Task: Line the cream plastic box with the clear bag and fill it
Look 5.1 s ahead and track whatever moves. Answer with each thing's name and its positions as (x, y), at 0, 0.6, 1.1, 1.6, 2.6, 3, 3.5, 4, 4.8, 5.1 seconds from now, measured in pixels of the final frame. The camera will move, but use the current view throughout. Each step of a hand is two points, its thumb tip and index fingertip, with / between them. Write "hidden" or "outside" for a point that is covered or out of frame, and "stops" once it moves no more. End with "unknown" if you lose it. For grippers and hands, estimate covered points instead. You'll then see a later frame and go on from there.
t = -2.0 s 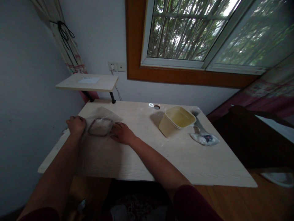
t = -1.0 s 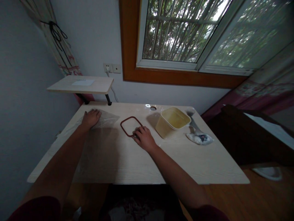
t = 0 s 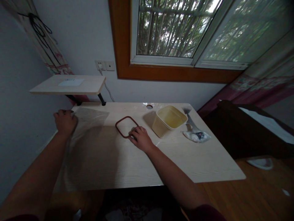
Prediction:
flat translucent plastic bag: (80, 136) (76, 132) (76, 137) (78, 138) stops
red-brown square ring: (127, 127) (129, 126) (126, 128) (118, 131) (119, 121) stops
clear bag with white contents: (194, 131) (194, 131) (194, 131) (194, 131) (195, 129) (212, 132) (139, 144) (153, 144) stops
left hand: (79, 117)/(76, 115) (87, 156)/(86, 155) (99, 152)/(96, 153) (119, 143)/(122, 138) (122, 134)/(126, 126) (126, 136)/(129, 130) (125, 136)/(127, 132) (122, 131)/(118, 125) (131, 135)/(131, 132) (131, 134)/(131, 132)
right hand: (129, 138)/(129, 134) (131, 138)/(130, 134) (130, 137)/(128, 134) (145, 150)/(138, 151) (194, 133)/(197, 129) (214, 145)/(209, 138) (146, 147)/(140, 140) (129, 138)/(129, 136) (133, 135)/(132, 135) (133, 135)/(133, 134)

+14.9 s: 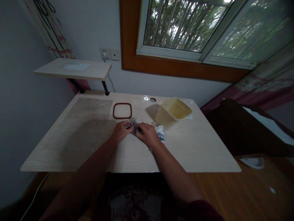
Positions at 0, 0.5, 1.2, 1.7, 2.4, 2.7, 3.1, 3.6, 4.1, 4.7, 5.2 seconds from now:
left hand: (133, 128)/(132, 126) (134, 126)/(133, 125) (134, 126)/(133, 125) (134, 127)/(134, 126) (134, 126)/(133, 125) (134, 128)/(134, 126) (133, 127)/(132, 126) (133, 127)/(132, 126) (133, 126)/(131, 125) (132, 125)/(129, 123) (129, 121)/(130, 118)
right hand: (135, 130)/(135, 129) (136, 128)/(135, 127) (136, 129)/(136, 128) (136, 128)/(136, 126) (135, 129)/(137, 129) (136, 128)/(136, 127) (135, 131)/(136, 130) (135, 128)/(136, 127) (136, 133)/(136, 131) (141, 125)/(143, 125) (136, 128)/(141, 122)

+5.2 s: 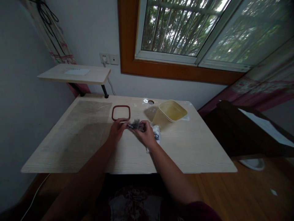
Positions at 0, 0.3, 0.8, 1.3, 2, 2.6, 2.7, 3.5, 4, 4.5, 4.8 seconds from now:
cream plastic box: (170, 115) (170, 115) (170, 115) (170, 115) (170, 115) (170, 115) (170, 115) (170, 115) (172, 113) (165, 120) (160, 122)
clear bag with white contents: (154, 132) (155, 132) (153, 133) (152, 133) (151, 132) (151, 131) (140, 132) (164, 118) (216, 87) (187, 80) (168, 88)
left hand: (127, 123)/(128, 120) (130, 127)/(130, 120) (118, 117)/(119, 116) (123, 124)/(120, 112) (113, 116)/(111, 120) (129, 125)/(129, 124) (130, 124)/(128, 123) (131, 100)/(128, 107) (174, 130)/(175, 119) (161, 129)/(157, 125) (152, 133)/(150, 127)
right hand: (134, 129)/(139, 124) (134, 129)/(140, 126) (132, 131)/(134, 128) (136, 128)/(135, 128) (131, 130)/(132, 130) (136, 128)/(135, 128) (139, 126)/(138, 127) (184, 109)/(183, 112) (265, 78)/(264, 78) (196, 78)/(204, 68) (168, 98)/(175, 88)

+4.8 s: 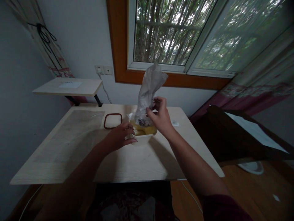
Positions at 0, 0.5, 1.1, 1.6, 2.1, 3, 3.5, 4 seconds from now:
clear bag with white contents: (147, 100) (143, 112) (142, 111) (142, 113) (143, 117) (142, 121) (141, 122) (145, 126)
left hand: (136, 141)/(135, 136) (134, 127)/(135, 124) (131, 112)/(136, 97) (127, 102)/(128, 104) (131, 101)/(134, 102) (132, 109)/(132, 111) (117, 111)/(118, 109) (134, 130)/(136, 134)
right hand: (147, 109)/(154, 100) (141, 122)/(144, 124) (148, 112)/(152, 98) (153, 107)/(155, 108) (149, 103)/(143, 106) (139, 118)/(138, 123) (144, 132)/(142, 128) unknown

